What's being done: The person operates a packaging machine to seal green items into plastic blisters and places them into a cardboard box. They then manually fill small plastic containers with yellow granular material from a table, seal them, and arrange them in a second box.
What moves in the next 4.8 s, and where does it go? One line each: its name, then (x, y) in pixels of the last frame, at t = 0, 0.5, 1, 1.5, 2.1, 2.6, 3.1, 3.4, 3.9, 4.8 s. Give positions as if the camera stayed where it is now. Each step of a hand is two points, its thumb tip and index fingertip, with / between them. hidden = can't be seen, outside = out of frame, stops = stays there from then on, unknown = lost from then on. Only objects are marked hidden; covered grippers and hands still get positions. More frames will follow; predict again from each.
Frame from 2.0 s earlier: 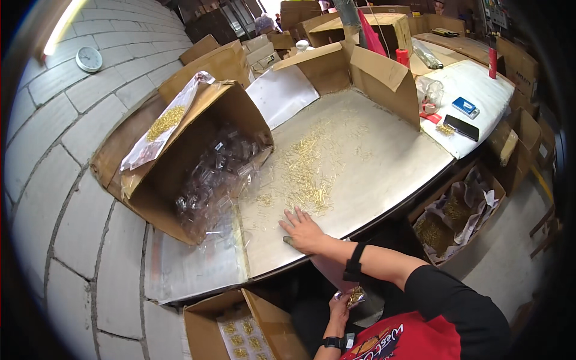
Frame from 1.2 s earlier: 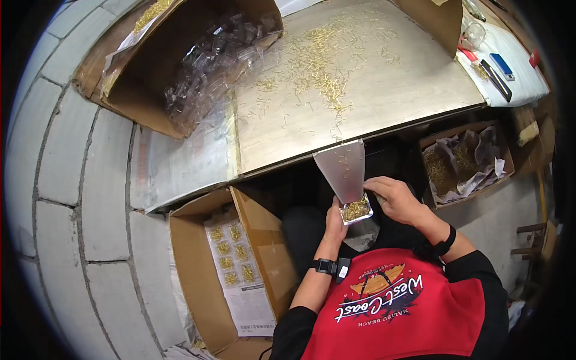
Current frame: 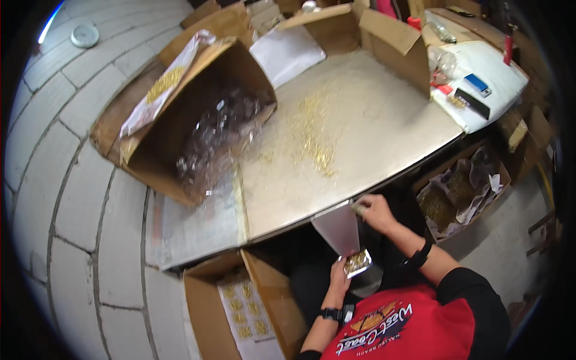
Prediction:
small clear plastic container: (357, 263) (353, 262) (343, 275) (353, 259) (353, 260) (330, 256) (304, 259) (308, 259) (336, 250) (334, 260)
left hand: (345, 256)/(351, 252) (339, 251)/(349, 249) (333, 262)/(340, 257) (342, 244)/(351, 239) (339, 243)/(353, 240) (313, 245)/(324, 240) (287, 253)/(297, 246) (303, 259)/(302, 246) (319, 248)/(329, 239) (314, 253)/(328, 247)
right hand: (353, 206)/(355, 207) (355, 247)/(358, 244) (345, 281)/(338, 263) (356, 266)/(353, 246) (360, 265)/(354, 251) (331, 276)/(325, 256) (309, 271)/(298, 256) (313, 269)/(300, 253) (357, 247)/(352, 228) (343, 242)/(343, 240)

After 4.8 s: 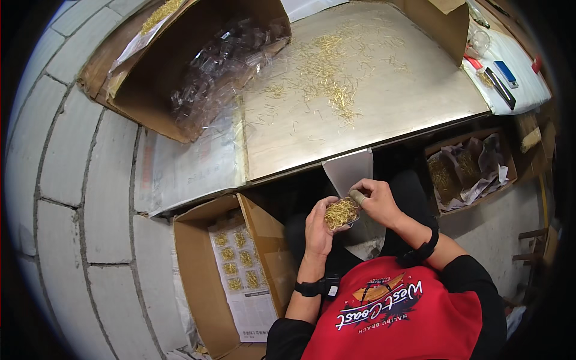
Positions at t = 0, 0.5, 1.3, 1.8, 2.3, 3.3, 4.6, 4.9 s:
small clear plastic container: (341, 214) (342, 211) (331, 210) (332, 215) (337, 218) (330, 204) (226, 220) (199, 286)
left hand: (321, 204)/(336, 199) (321, 199)/(338, 196) (316, 203)/(327, 195) (317, 203)/(328, 197) (324, 205)/(336, 202) (307, 197)/(323, 190) (226, 242)/(217, 207) (187, 288)/(193, 277)
right hand: (354, 195)/(353, 193) (355, 202)/(349, 190) (344, 221)/(339, 198) (341, 223)/(333, 200) (345, 221)/(336, 200) (366, 198)/(364, 175) (364, 195)/(358, 173) (359, 198)/(351, 179)

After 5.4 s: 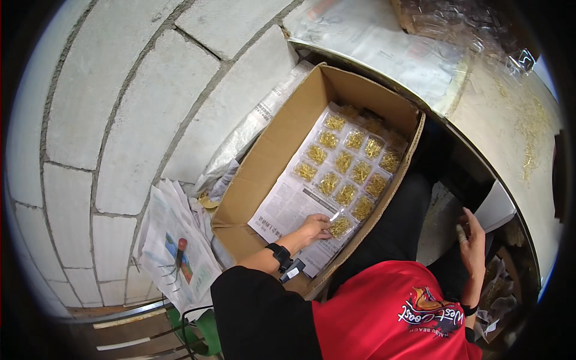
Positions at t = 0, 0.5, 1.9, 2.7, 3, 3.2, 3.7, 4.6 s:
small clear plastic container: hidden hidden (431, 207) (448, 234) (446, 233) (449, 234) (446, 233) (458, 223)
pile of small gold pins: (531, 130) (531, 130) (523, 140) (537, 117) stops
left hand: (330, 224)/(331, 222) (321, 191)/(321, 188) (432, 196)/(437, 199) (453, 214)/(455, 222) (451, 211)/(454, 220) (451, 210)/(455, 219) (446, 210)/(449, 218) (457, 203)/(462, 207)
right hand: (462, 232)/(465, 210) (454, 242)/(457, 224) (526, 166)/(531, 157) (502, 200)/(513, 190) (496, 237)/(501, 221) (480, 245)/(487, 229) (453, 237)/(461, 224) (449, 242)/(466, 224)

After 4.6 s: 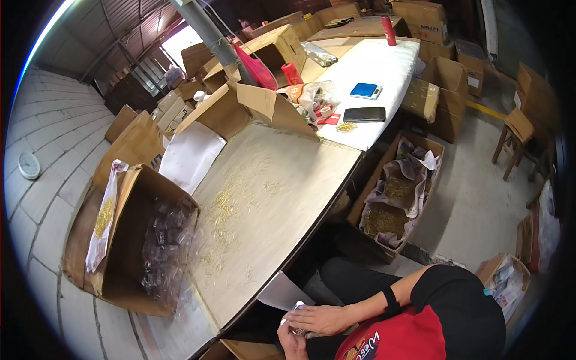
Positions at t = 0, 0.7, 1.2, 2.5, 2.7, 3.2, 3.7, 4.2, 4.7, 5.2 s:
small clear plastic container: (298, 322) (307, 317) (306, 319) (296, 317) (296, 314) (302, 314) (307, 314) (307, 314) (297, 317) (295, 323)
left hand: (286, 320)/(291, 312) (290, 313)/(296, 304) (290, 313)/(294, 307) (301, 324)/(288, 308) (306, 320)/(291, 307) (310, 320)/(295, 308) (290, 315)/(298, 306) (291, 316)/(297, 308) (280, 319)/(288, 310) (278, 323)/(289, 313)
right hand: (308, 335)/(292, 322) (306, 327)/(290, 316) (311, 324)/(297, 310) (311, 317)/(300, 305) (309, 312)/(303, 304) (307, 303)/(309, 298) (307, 300)/(310, 298) (307, 306)/(311, 305) (305, 301)/(312, 303) (310, 321)/(303, 316)

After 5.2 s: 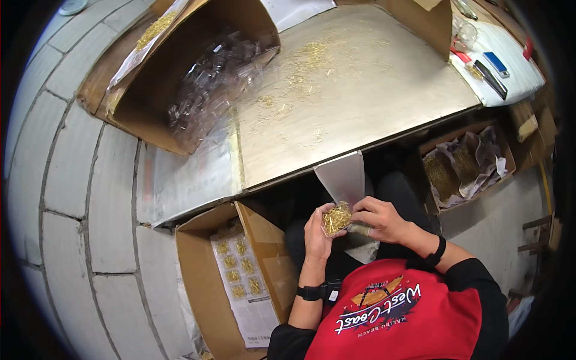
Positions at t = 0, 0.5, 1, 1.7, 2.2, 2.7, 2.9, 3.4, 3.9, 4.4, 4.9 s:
small clear plastic container: (337, 220) (353, 223) (358, 222) (357, 234) (346, 211) (211, 264) (228, 295) (286, 296) hidden hidden hidden
pile of small gold pins: (308, 65) (308, 65) (308, 65) (308, 65) (308, 65) (308, 65) (308, 65) (308, 65) (308, 65) (296, 86) (293, 88)
left hand: (317, 210)/(332, 205) (336, 211)/(349, 212) (341, 208)/(355, 208) (348, 221)/(358, 221) (339, 193)/(346, 191) (192, 266)/(204, 256) (215, 299)/(219, 294) (279, 303)/(278, 302) (209, 251)/(211, 249) (199, 167)/(198, 173) (238, 178)/(234, 171)
right hand: (357, 227)/(356, 218) (307, 153)/(300, 140) (294, 151)/(290, 144) (381, 214)/(375, 206) (368, 214)/(356, 200) (367, 213)/(346, 206) (360, 220)/(338, 215) (356, 238)/(342, 233) (368, 68)/(373, 58) (319, 122)/(316, 100) (303, 125)/(302, 101)

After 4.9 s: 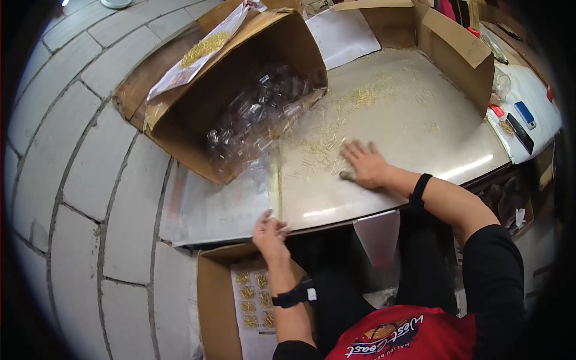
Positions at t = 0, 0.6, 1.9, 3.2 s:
pile of small gold pins: (337, 135) (339, 127) (356, 106) (356, 106)
left hand: (274, 220)/(270, 212) (366, 257)/(376, 259) (363, 267)/(373, 266) (365, 254)/(373, 256)
right hand: (343, 174)/(344, 149) (353, 185)/(352, 168) (381, 286)/(372, 277) (377, 272)/(373, 254)

